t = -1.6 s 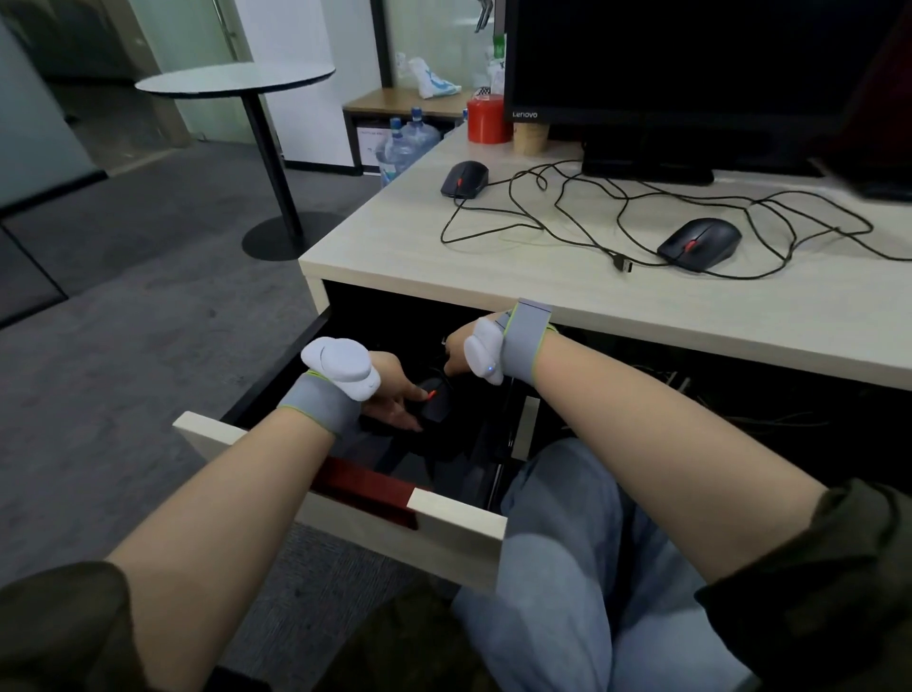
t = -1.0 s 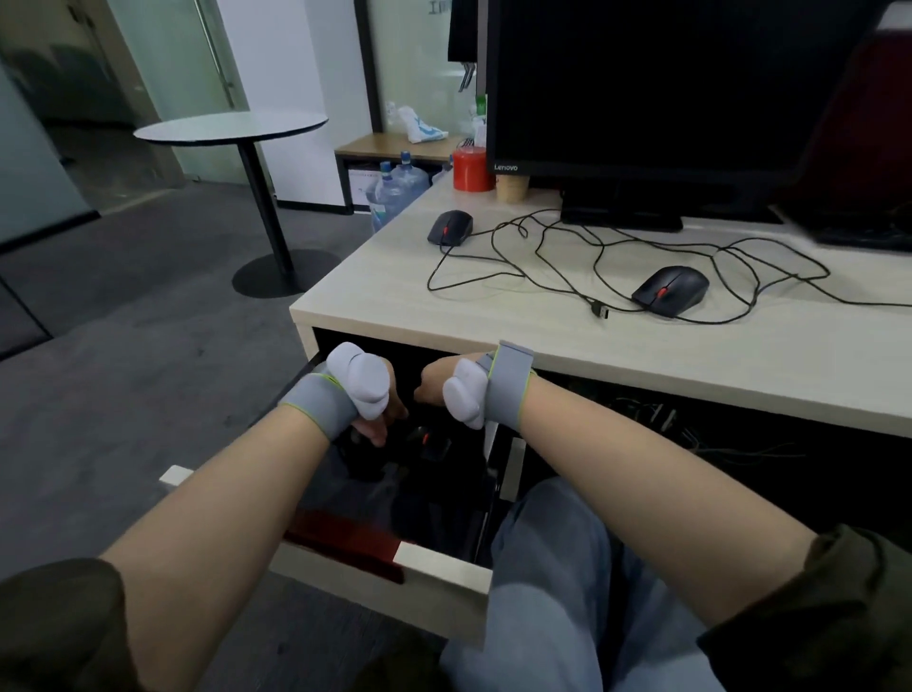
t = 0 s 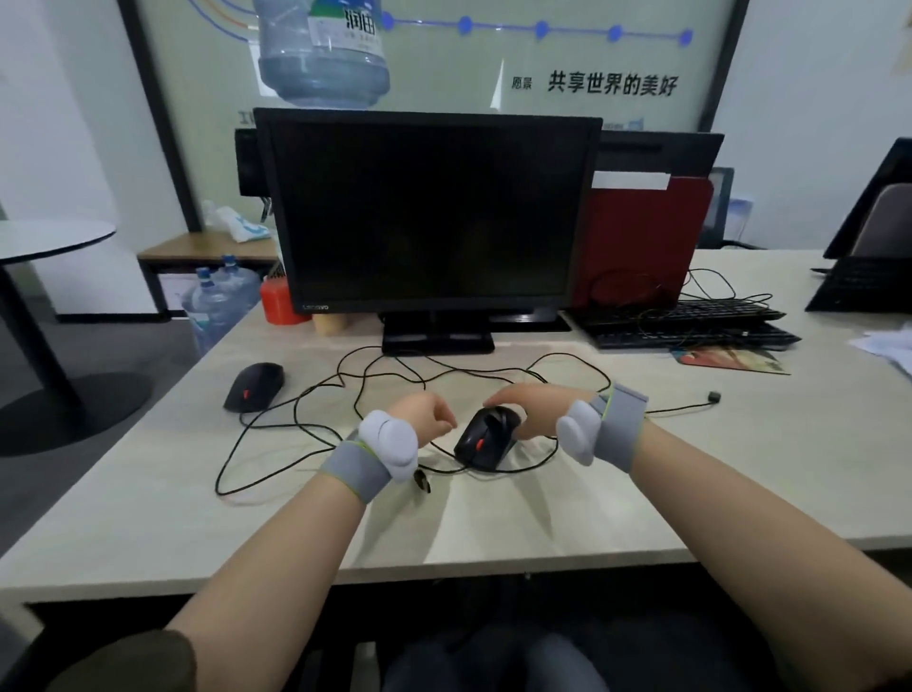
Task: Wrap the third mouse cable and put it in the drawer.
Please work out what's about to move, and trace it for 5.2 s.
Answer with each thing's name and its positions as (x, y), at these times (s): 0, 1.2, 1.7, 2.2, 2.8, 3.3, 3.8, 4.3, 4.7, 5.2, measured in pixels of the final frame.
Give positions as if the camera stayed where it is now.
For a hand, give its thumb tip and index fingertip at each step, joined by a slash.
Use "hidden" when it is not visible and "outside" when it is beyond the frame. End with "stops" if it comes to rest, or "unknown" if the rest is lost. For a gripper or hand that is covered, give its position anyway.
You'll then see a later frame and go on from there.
black mouse with red scroll wheel: (487, 437) (482, 448) (484, 449) (483, 435) (498, 352) (502, 320) (518, 341) (466, 412) (469, 320) (501, 337)
left hand: (446, 422)/(451, 425) (446, 477)/(449, 478) (488, 471)/(444, 467) (483, 452)/(466, 416) (440, 363)/(456, 377) (495, 382)/(498, 395) (459, 396)/(458, 393) (476, 358)/(477, 346) (454, 359)/(468, 387) (505, 367)/(506, 366)
right hand: (515, 431)/(485, 400) (524, 370)/(516, 368) (528, 419)/(516, 415) (498, 464)/(466, 417) (502, 342)/(474, 371) (488, 330)/(495, 317) (513, 370)/(535, 320) (487, 433)/(463, 378) (483, 348)/(474, 319) (502, 370)/(509, 304)

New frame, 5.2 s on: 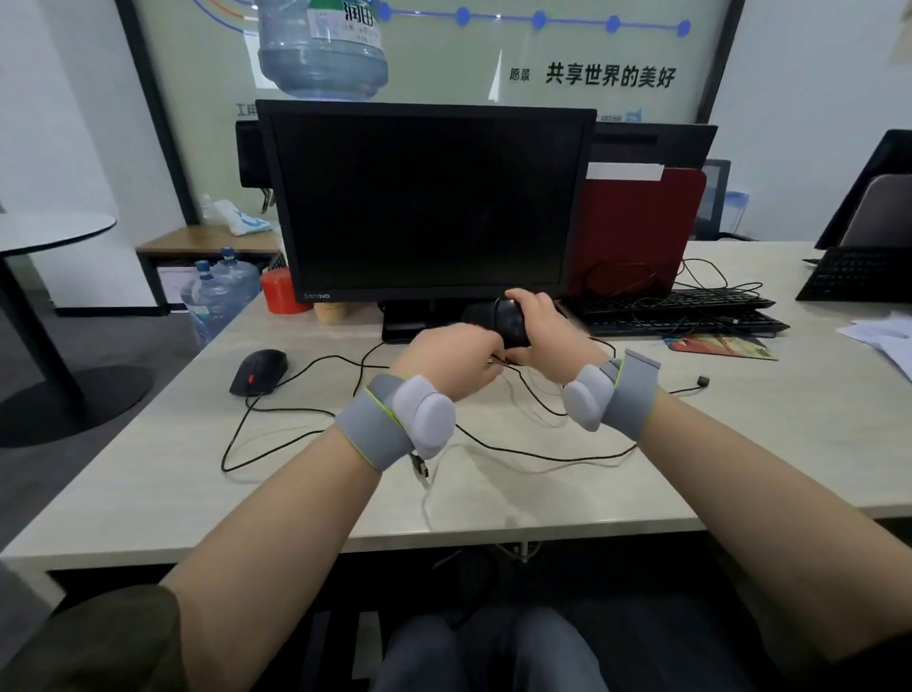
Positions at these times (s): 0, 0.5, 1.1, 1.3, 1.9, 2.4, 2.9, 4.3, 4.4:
black mouse with red scroll wheel: (497, 322) (461, 369) (504, 274) (526, 283) (470, 346) (520, 266) (510, 300) (509, 301) (500, 321)
left hand: (501, 349)/(502, 349) (476, 319)/(475, 308) (499, 331)/(511, 342) (494, 349)/(492, 358) (469, 290)/(481, 289) (486, 336)/(496, 351) (492, 317)/(479, 310) (494, 302)/(487, 297) (502, 306)/(490, 294)
right hand: (499, 353)/(506, 291) (491, 384)/(469, 335) (501, 295)/(532, 253) (525, 311)/(551, 241) (504, 363)/(483, 315) (526, 284)/(536, 265) (510, 327)/(509, 271) (518, 321)/(497, 265) (523, 331)/(493, 283)

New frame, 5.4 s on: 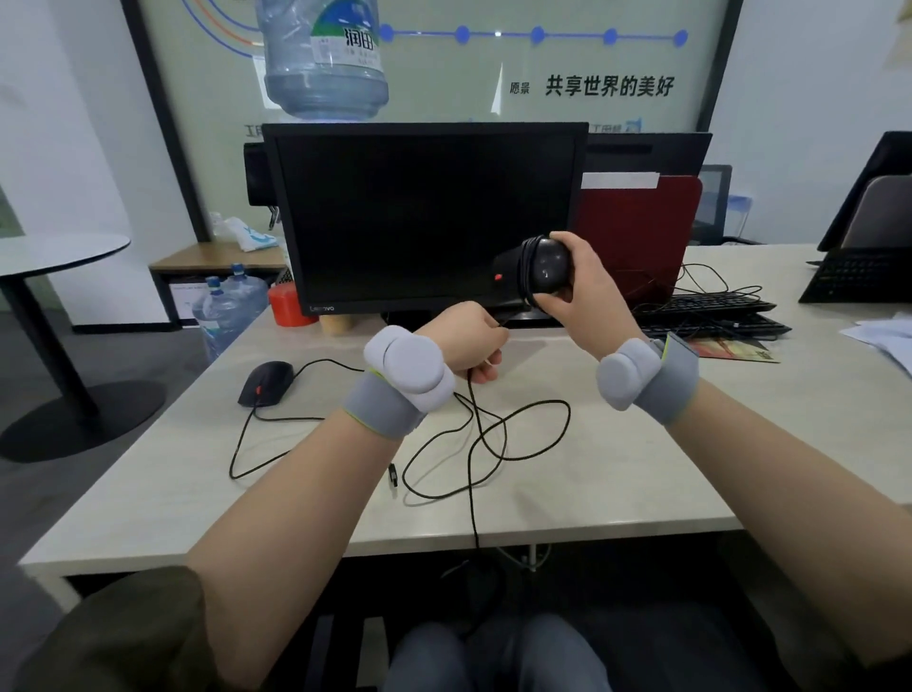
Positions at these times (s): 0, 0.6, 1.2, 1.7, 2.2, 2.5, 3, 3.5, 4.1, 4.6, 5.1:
black mouse with red scroll wheel: (532, 270) (527, 349) (557, 271) (537, 358) (576, 207) (582, 263) (515, 360) (477, 267) (312, 422) (125, 648) outside
left hand: (500, 327)/(503, 350) (495, 292)/(496, 293) (529, 360)/(544, 373) (528, 309)/(513, 318) (500, 284)/(509, 293) (539, 350)/(550, 354) (506, 297)/(524, 297) (482, 304)/(497, 294) (298, 366)/(328, 373) (141, 578)/(177, 581) outside
right hand: (533, 296)/(548, 238) (548, 346)/(525, 329) (559, 299)/(586, 248) (558, 362)/(527, 318) (603, 218)/(608, 218) (569, 291)/(599, 239) (539, 368)/(509, 309) (503, 287)/(505, 247) (374, 415)/(370, 358) (233, 574)/(213, 535) outside/(184, 681)

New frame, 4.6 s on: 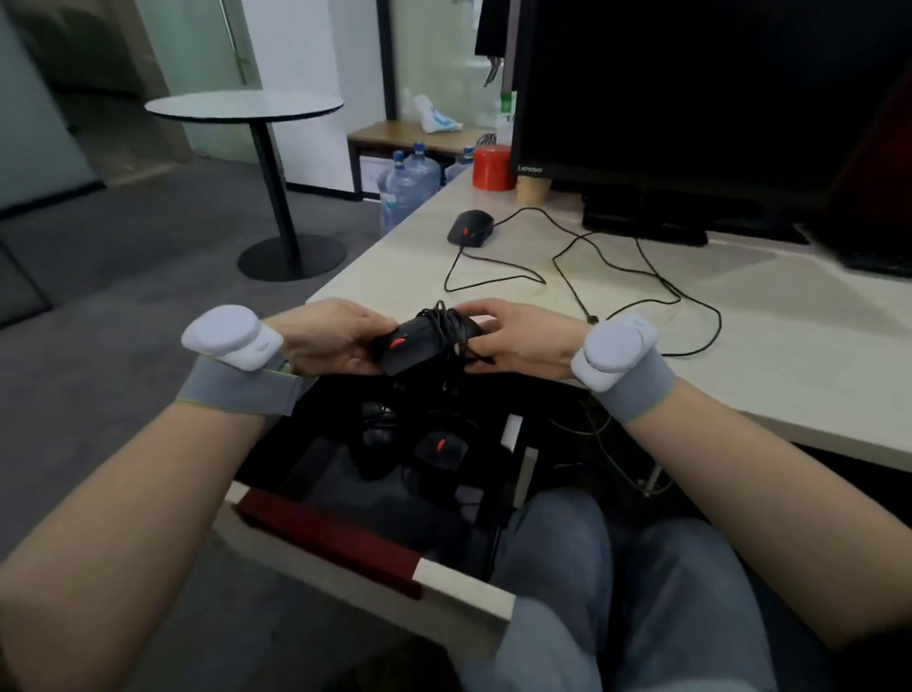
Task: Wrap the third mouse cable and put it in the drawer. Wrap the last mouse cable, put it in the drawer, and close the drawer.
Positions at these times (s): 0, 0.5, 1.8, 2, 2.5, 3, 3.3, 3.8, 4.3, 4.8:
black mouse with red scroll wheel: (425, 344) (369, 455) (332, 487) (332, 487) hidden hidden hidden hidden hidden hidden
black mouse with red scroll wheel: (470, 228) (470, 228) (470, 228) (470, 228) (470, 228) (475, 223) (527, 177) (685, 154) (794, 98) (815, 86)
left hand: (397, 329)/(420, 341) (361, 419)/(376, 445) (383, 365)/(373, 390) (427, 303)/(423, 328) (463, 213)/(453, 230) (485, 244)/(447, 233) (538, 192)/(508, 172) (683, 181)/(704, 115) (695, 226)/(703, 245) (696, 272)/(687, 285)
right hand: (462, 350)/(445, 319) (396, 458)/(408, 418) (353, 491)/(357, 500) (405, 436)/(408, 443) (558, 181)/(553, 196) (553, 229)/(547, 214) (587, 193)/(589, 173) (692, 190)/(706, 111) (767, 123)/(758, 134) (799, 112)/(809, 102)

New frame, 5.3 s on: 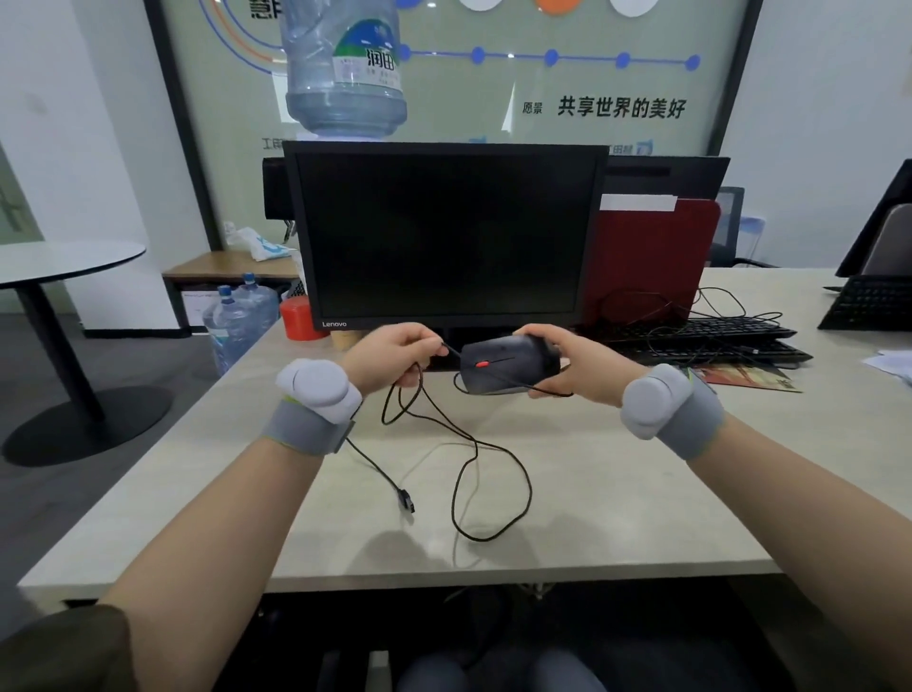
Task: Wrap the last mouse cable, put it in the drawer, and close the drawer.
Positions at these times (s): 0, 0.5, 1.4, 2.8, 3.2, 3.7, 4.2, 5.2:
black mouse with red scroll wheel: (509, 364) (513, 266) (472, 381) (511, 258) (543, 321) (500, 336) (544, 257) (532, 342)
left hand: (439, 338)/(449, 350) (476, 365)/(485, 382) (455, 313)/(451, 335) (465, 310)/(486, 319) (498, 334)/(502, 340) (473, 301)/(490, 308) (518, 369)/(529, 356) (508, 310)/(513, 315)
right hand: (526, 393)/(511, 337) (510, 313)/(519, 266) (505, 418)/(477, 348) (513, 307)/(515, 256) (557, 349)/(551, 290) (527, 376)/(513, 305) (541, 296)/(564, 247) (572, 377)/(536, 305)

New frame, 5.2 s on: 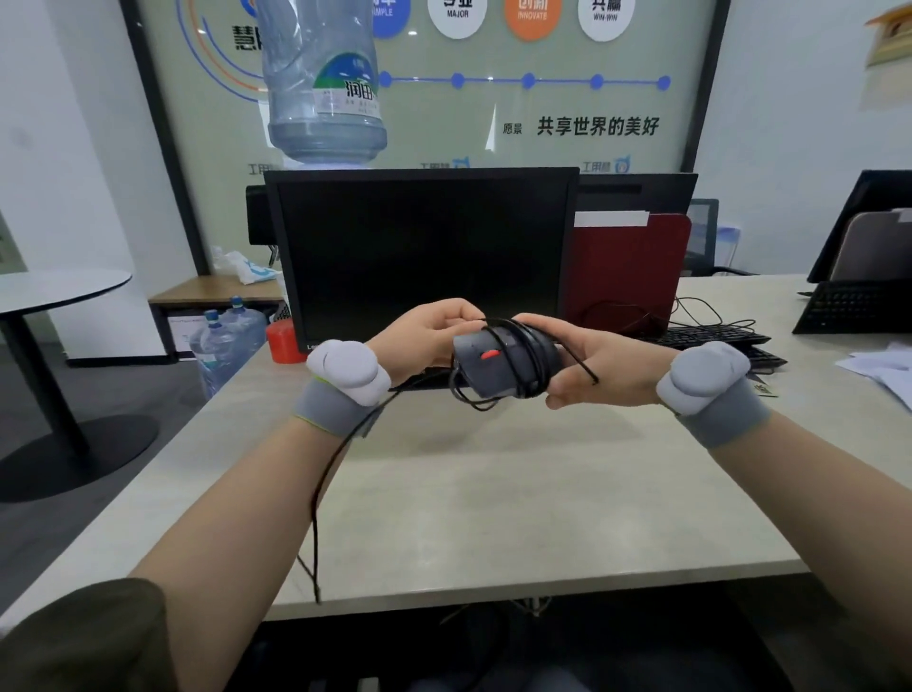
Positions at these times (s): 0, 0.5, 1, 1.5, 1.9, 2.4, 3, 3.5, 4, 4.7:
black mouse with red scroll wheel: (506, 360) (501, 298) (547, 268) (558, 274) (545, 275) (547, 262) (503, 389) (538, 280) (526, 416) (542, 269)
left hand: (482, 329)/(486, 335) (481, 300)/(504, 323) (515, 321)/(528, 342) (498, 319)/(525, 360) (512, 338)/(515, 342) (518, 383)/(528, 400) (471, 319)/(483, 346) (533, 386)/(538, 412) (479, 352)/(478, 371) (511, 402)/(506, 423)
right hand: (545, 392)/(508, 324) (527, 328)/(507, 283) (546, 297)/(559, 268) (553, 297)/(568, 272) (541, 303)/(552, 273) (551, 290)/(543, 259) (520, 413)/(496, 352) (544, 304)/(539, 294) (558, 426)/(511, 377) (553, 298)/(538, 283)

